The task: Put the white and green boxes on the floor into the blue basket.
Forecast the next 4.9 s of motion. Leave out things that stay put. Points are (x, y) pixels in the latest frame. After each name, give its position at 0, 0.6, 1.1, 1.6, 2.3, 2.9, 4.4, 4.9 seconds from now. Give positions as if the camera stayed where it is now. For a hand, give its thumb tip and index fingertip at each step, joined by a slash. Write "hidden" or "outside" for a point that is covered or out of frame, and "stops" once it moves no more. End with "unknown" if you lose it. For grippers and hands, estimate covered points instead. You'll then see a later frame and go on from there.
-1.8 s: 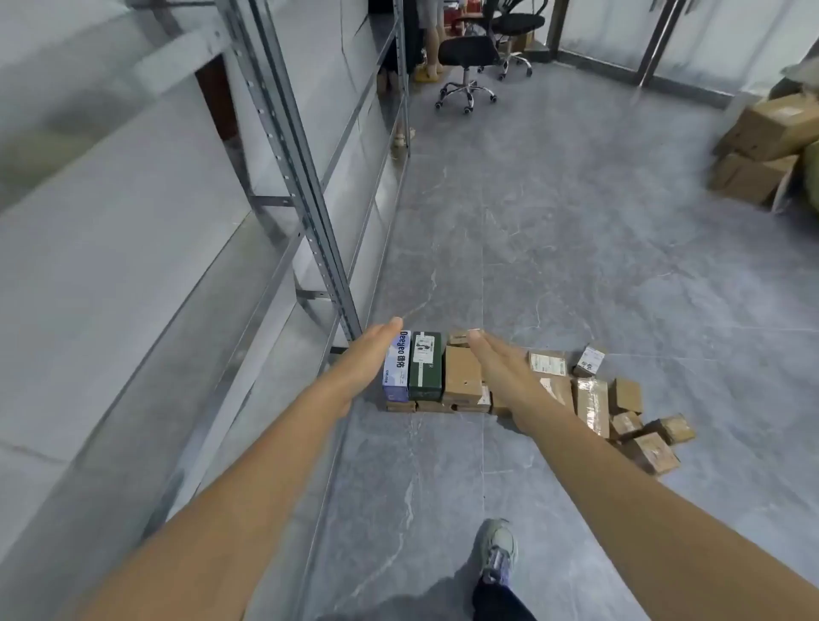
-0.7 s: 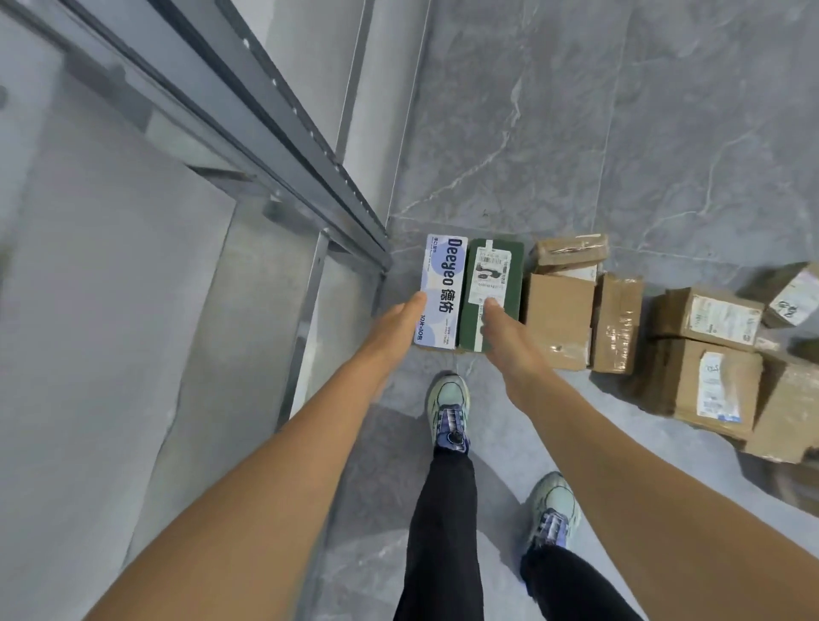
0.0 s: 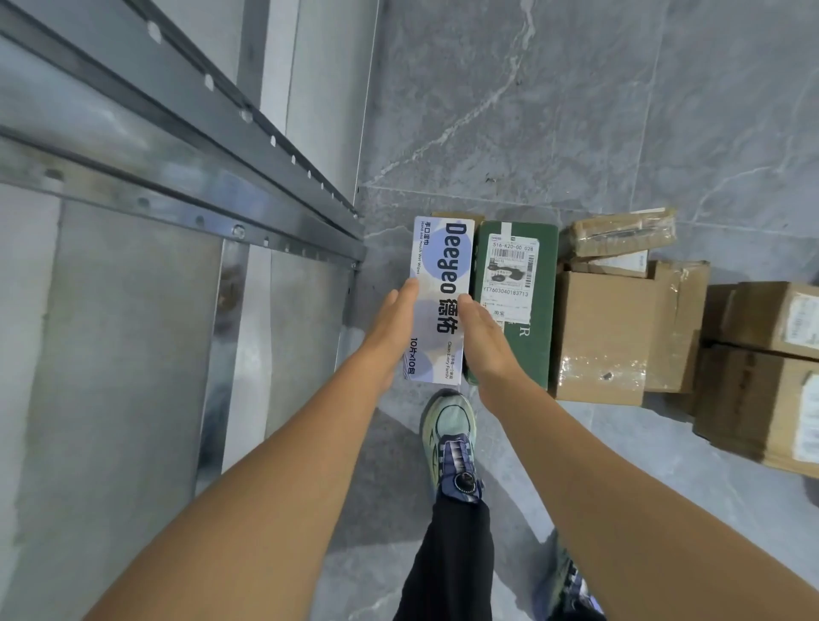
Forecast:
white and blue Deeyeo box: (438, 300) (433, 301) (457, 396) hidden hidden hidden hidden hidden
left hand: (410, 286)/(419, 298) (417, 283)/(429, 295) (398, 565)/(392, 423) unknown
right hand: (466, 292)/(463, 296) (450, 284)/(453, 288) (624, 508)/(558, 373) unknown

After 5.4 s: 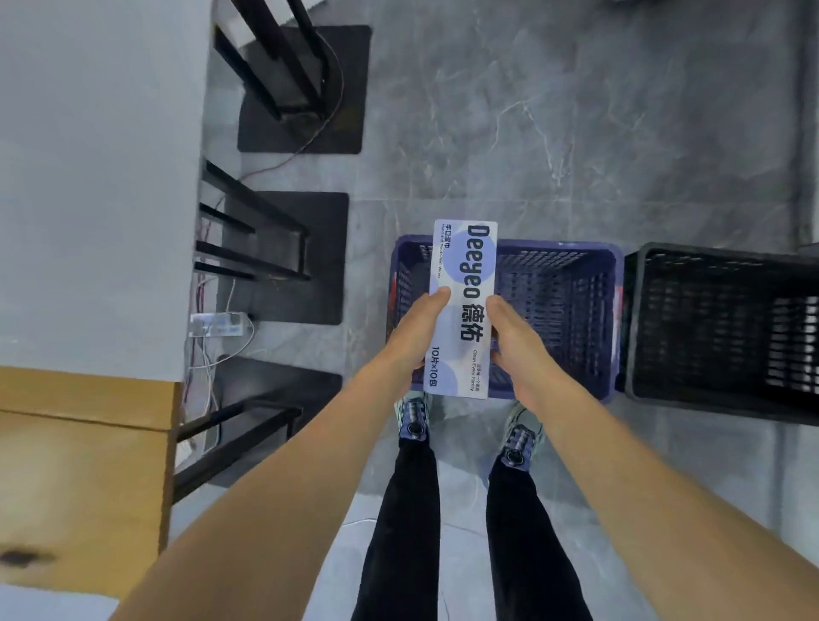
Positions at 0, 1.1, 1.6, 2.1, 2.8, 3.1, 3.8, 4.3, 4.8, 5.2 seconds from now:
white and blue Deeyeo box: (461, 309) (424, 299) (424, 300) (429, 317) (429, 317) hidden hidden hidden hidden hidden
left hand: (451, 290)/(460, 302) (432, 297)/(411, 296) (431, 302)/(435, 303) (452, 277)/(447, 281) unknown
right hand: (482, 294)/(477, 293) (434, 305)/(426, 299) (441, 301)/(426, 303) (467, 282)/(466, 283) unknown

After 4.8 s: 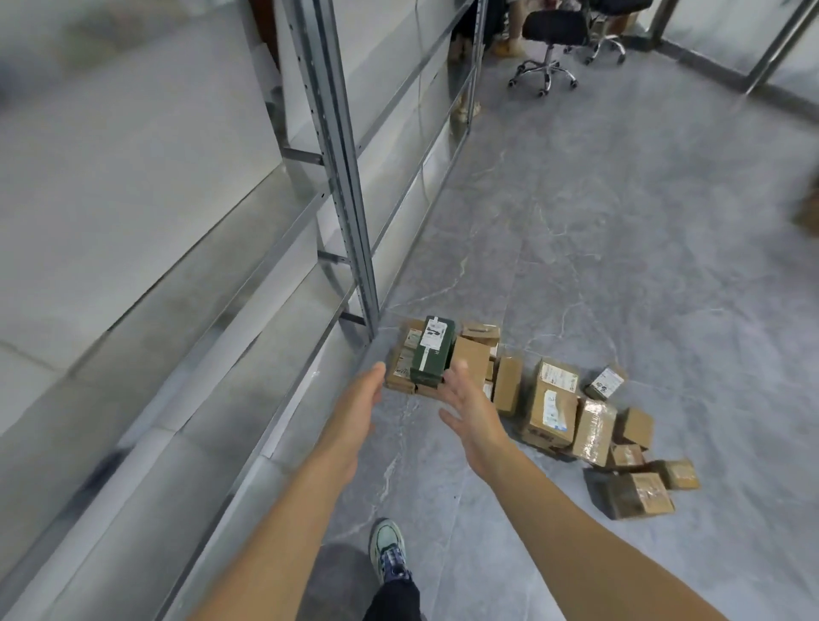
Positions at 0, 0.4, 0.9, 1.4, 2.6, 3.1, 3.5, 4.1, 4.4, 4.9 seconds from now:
green box with white label: (433, 350) (433, 350) (433, 350) (433, 350) (430, 345) (430, 302) (420, 234) (313, 291) (233, 426) outside
left hand: (380, 365)/(389, 367) (380, 305)/(388, 317) (418, 277)/(419, 292) (428, 304)/(435, 309) (423, 334)/(420, 338) (421, 295)/(414, 290) (418, 223)/(402, 219) (314, 304)/(270, 299) (242, 462)/(173, 490) outside
right hand: (457, 355)/(449, 357) (453, 309)/(449, 317) (466, 289)/(462, 302) (461, 312)/(453, 315) (434, 337)/(438, 341) (441, 298)/(441, 290) (434, 224)/(434, 208) (340, 286)/(321, 252) (265, 421)/(229, 380) outside

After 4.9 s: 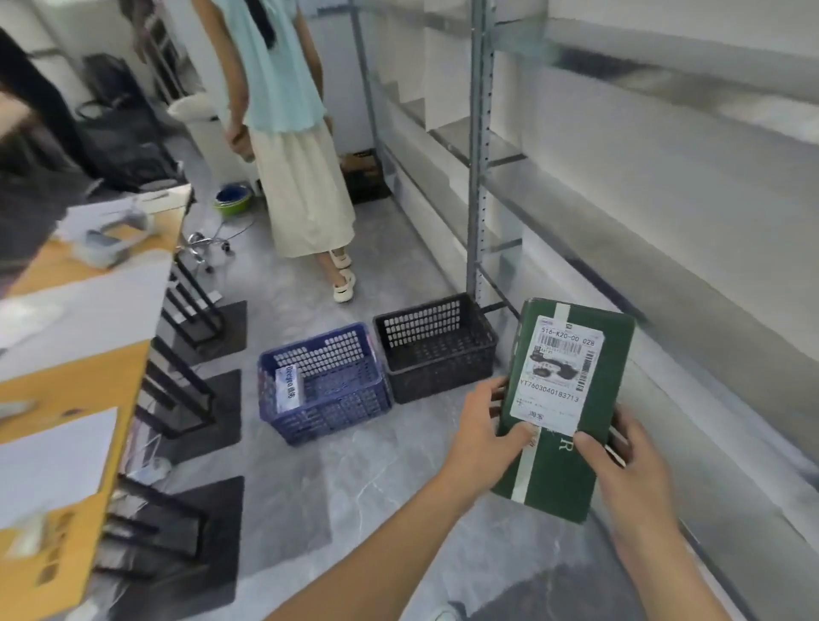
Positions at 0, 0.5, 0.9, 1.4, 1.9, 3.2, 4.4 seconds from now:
green box with white label: (562, 410) (405, 391) (301, 355) (278, 329) (298, 312) (310, 376) (309, 377)
left hand: (534, 421)/(511, 379) (382, 404)/(358, 378) (284, 371)/(266, 350) (265, 339)/(252, 330) (288, 319)/(280, 316) (304, 382)/(302, 382) (310, 386)/(307, 385)
right hand: (577, 430)/(602, 395) (422, 407)/(430, 373) (320, 367)/(324, 336) (291, 334)/(295, 316) (309, 314)/(312, 307) (319, 380)/(320, 375) (310, 379)/(326, 377)

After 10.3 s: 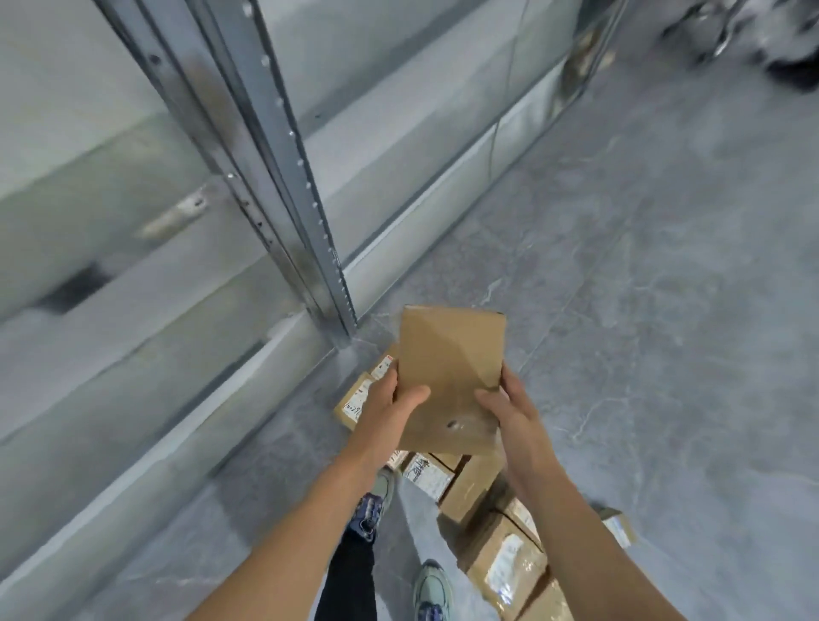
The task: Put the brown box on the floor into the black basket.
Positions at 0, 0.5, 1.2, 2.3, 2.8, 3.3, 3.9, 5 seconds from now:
plain brown cardboard box: (449, 380) (209, 431) outside hidden hidden outside outside outside
left hand: (427, 390)/(431, 370) (76, 525)/(80, 445) unknown
right hand: (473, 390)/(481, 354) (223, 462)/(193, 393) unknown

